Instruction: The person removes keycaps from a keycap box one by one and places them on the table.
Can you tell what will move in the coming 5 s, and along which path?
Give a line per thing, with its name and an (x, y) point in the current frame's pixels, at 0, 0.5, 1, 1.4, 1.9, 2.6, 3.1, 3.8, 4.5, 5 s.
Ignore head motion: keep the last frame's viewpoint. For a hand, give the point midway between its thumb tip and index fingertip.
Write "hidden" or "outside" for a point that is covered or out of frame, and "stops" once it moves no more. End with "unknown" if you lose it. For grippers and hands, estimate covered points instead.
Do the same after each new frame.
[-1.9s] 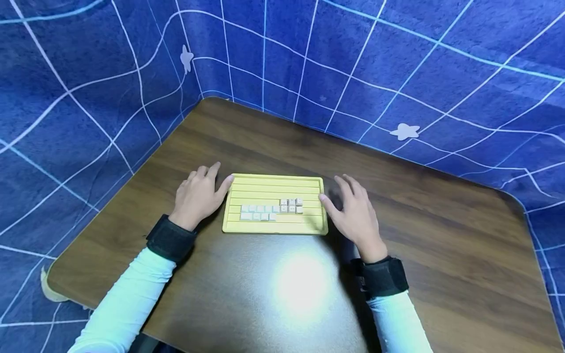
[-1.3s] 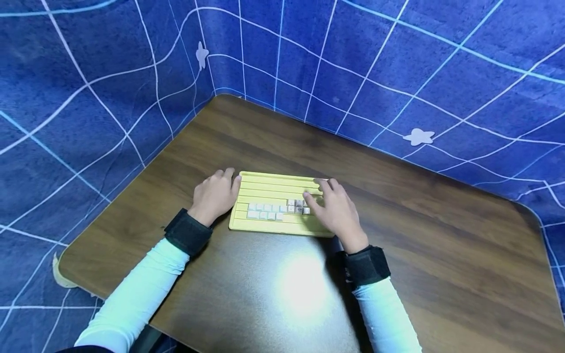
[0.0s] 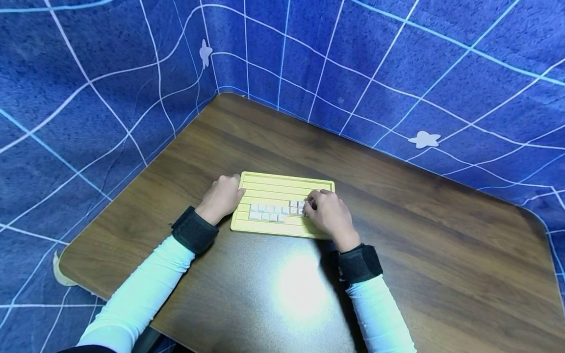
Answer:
white keycap: (307, 204) (308, 204) (308, 204) (315, 203) (348, 208) (376, 217) (376, 218) (376, 219) hidden hidden
right hand: (302, 203) (302, 204) (303, 203) (312, 200) (342, 206) (370, 217) (371, 219) (370, 219) (369, 212) (328, 200)

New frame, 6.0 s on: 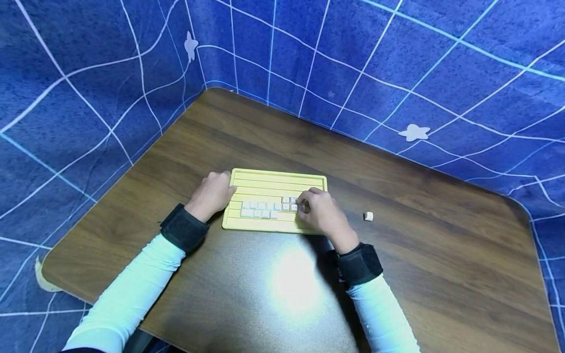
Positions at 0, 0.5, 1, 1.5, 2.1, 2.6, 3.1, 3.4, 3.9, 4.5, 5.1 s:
white keycap: (300, 208) (300, 208) (301, 207) (318, 204) (365, 210) (379, 213) (379, 216) stops
right hand: (294, 207) (295, 207) (296, 208) (312, 206) (361, 211) (377, 215) (377, 217) (375, 218) (376, 219) (346, 206) (301, 201)

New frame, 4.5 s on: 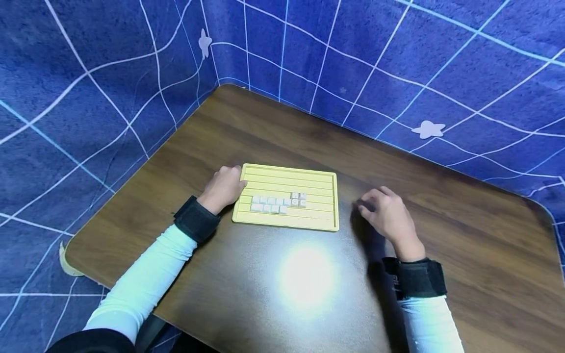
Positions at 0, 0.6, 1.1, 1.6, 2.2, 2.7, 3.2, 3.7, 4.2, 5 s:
white keycap: (302, 203) (302, 203) (302, 203) (301, 203) (300, 204) (303, 203) (318, 203) (365, 200) (400, 210) (401, 219)
right hand: (356, 203) (311, 197) (297, 201) (294, 203) (297, 203) (299, 202) (314, 203) (362, 201) (396, 211) (399, 220)

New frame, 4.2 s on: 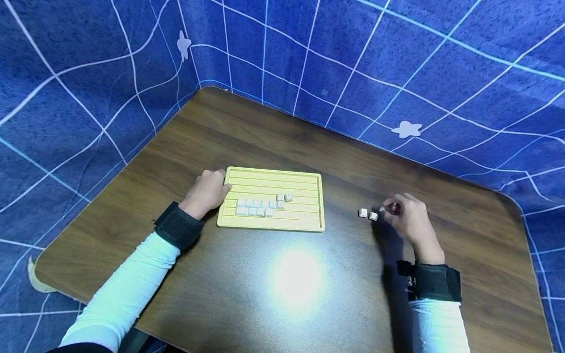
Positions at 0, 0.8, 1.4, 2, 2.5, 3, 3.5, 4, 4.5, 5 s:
white keycap: (382, 208) (383, 217) (383, 218) hidden hidden (385, 219) stops
right hand: (379, 209) (381, 218) (380, 216) (362, 202) (328, 195) (295, 196) (282, 195) stops

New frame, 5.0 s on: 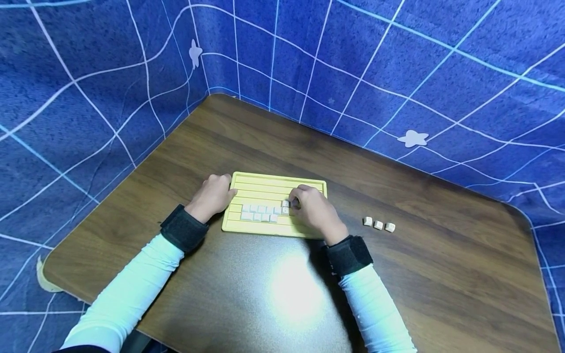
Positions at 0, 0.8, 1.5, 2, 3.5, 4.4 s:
white keycap: (292, 203) (331, 201) (357, 210) (362, 213) stops
right hand: (288, 204) (324, 202) (351, 212) (355, 214) (275, 211) (279, 212)

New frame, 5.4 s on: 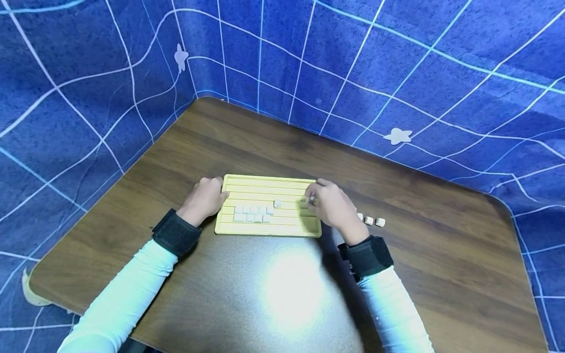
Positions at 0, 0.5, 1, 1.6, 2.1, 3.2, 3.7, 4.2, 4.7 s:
white keycap: (307, 200) (338, 213) (343, 217) (344, 216) hidden (345, 216) stops
right hand: (302, 201) (333, 214) (337, 218) (336, 216) (317, 206) (271, 201) (273, 205) (273, 205) (278, 201)

